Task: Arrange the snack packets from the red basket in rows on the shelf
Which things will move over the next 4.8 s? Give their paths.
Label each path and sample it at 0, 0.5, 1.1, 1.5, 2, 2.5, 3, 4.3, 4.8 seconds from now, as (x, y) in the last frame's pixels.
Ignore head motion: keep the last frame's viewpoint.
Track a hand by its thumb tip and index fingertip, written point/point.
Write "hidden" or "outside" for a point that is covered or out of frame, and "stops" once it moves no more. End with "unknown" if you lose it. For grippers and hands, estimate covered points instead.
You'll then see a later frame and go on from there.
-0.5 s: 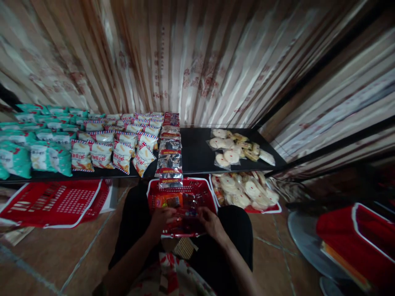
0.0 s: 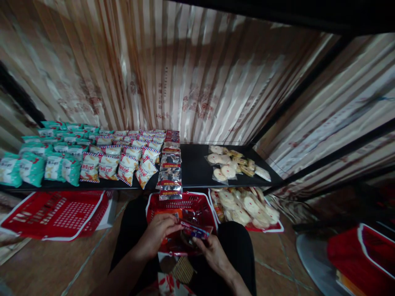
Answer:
red and silver snack packet: (193, 233) (194, 196) (177, 161) (176, 155) (173, 156) stops
left hand: (179, 219)/(177, 222) (181, 205)/(181, 201) (176, 174)/(167, 166) (175, 169)/(173, 161) (174, 168)/(172, 160) (174, 170)/(173, 162) (178, 178)/(181, 167) (175, 152)/(176, 150) (174, 153)/(175, 149)
right hand: (194, 237)/(189, 239) (198, 196)/(196, 193) (181, 153)/(188, 147) (180, 147)/(180, 143) (177, 148)/(177, 144) (168, 146)/(172, 141) (167, 147)/(171, 142) (190, 159)/(185, 157) (187, 163)/(181, 163)

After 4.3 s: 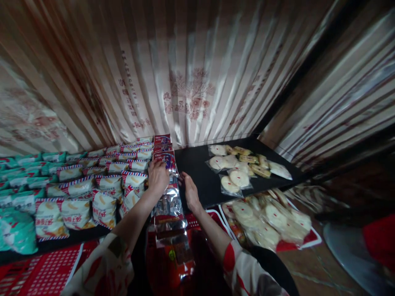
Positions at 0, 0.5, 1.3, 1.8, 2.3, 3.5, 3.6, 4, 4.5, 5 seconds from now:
red and silver snack packet: hidden hidden hidden hidden hidden hidden hidden (195, 277) (194, 287) outside
left hand: (166, 169)/(167, 166) (165, 170)/(165, 165) (165, 171)/(165, 165) (165, 170)/(165, 165) (165, 170)/(165, 164) (184, 287)/(189, 290) outside outside outside/(180, 266) outside
right hand: (187, 176)/(180, 171) (184, 182)/(177, 179) (181, 164)/(174, 165) (179, 156)/(174, 157) (178, 157)/(175, 155) (199, 284)/(193, 276) (200, 290)/(194, 283) outside/(202, 295) (202, 278)/(196, 276) outside/(200, 294)

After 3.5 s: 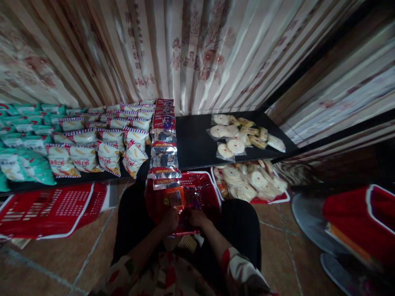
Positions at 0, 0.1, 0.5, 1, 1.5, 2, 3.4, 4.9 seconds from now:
red and silver snack packet: hidden hidden (185, 213) (183, 217) (185, 224) (181, 203) (162, 184) (163, 186)
left hand: (175, 218)/(179, 220) (175, 223)/(178, 225) (174, 225)/(178, 227) (171, 222)/(174, 205) (179, 228)/(180, 228) (180, 211)/(180, 208) (162, 195)/(158, 186) (164, 194)/(163, 186)
right hand: (187, 218)/(183, 213) (187, 221)/(183, 217) (190, 227)/(188, 224) (190, 212)/(186, 211) (192, 213)/(189, 213) (189, 219)/(184, 204) (174, 200)/(182, 181) (179, 199)/(179, 186)

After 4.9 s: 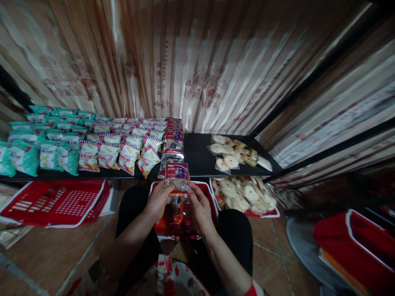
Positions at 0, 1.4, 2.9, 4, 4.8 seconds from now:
red and silver snack packet: (177, 180) (174, 170) (173, 162) stops
left hand: (177, 185)/(175, 181) (171, 174)/(170, 172) (172, 171)/(170, 165) (173, 170)/(170, 164) unknown
right hand: (189, 189)/(188, 183) (183, 176)/(183, 172) (180, 167)/(181, 165) (183, 168)/(183, 166) (186, 148)/(183, 147)

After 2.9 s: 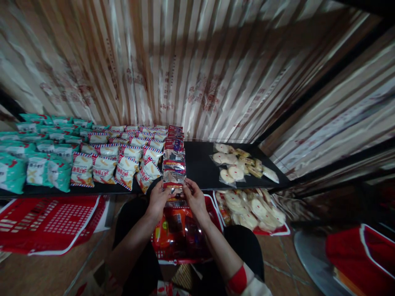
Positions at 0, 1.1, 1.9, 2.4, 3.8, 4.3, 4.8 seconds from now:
right hand: (183, 184)/(183, 180) (186, 185)/(186, 182) (188, 160)/(185, 159) (186, 159)/(185, 157) (186, 157)/(187, 157) stops

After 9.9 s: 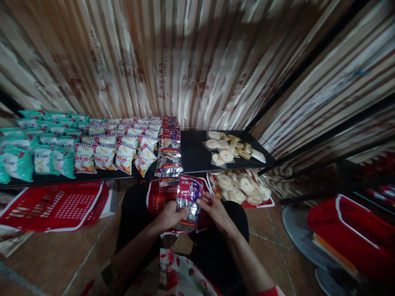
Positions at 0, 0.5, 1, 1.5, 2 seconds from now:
red and silver snack packet: (188, 200) (189, 178) (179, 168) (178, 180) (176, 176)
left hand: (188, 211)/(187, 214) (184, 197)/(183, 192) (174, 180)/(173, 183) (174, 192)/(174, 195) (173, 190)/(174, 191)
right hand: (198, 200)/(196, 197) (198, 177)/(198, 174) (187, 162)/(188, 159) (183, 175)/(187, 168) (183, 179)/(188, 169)

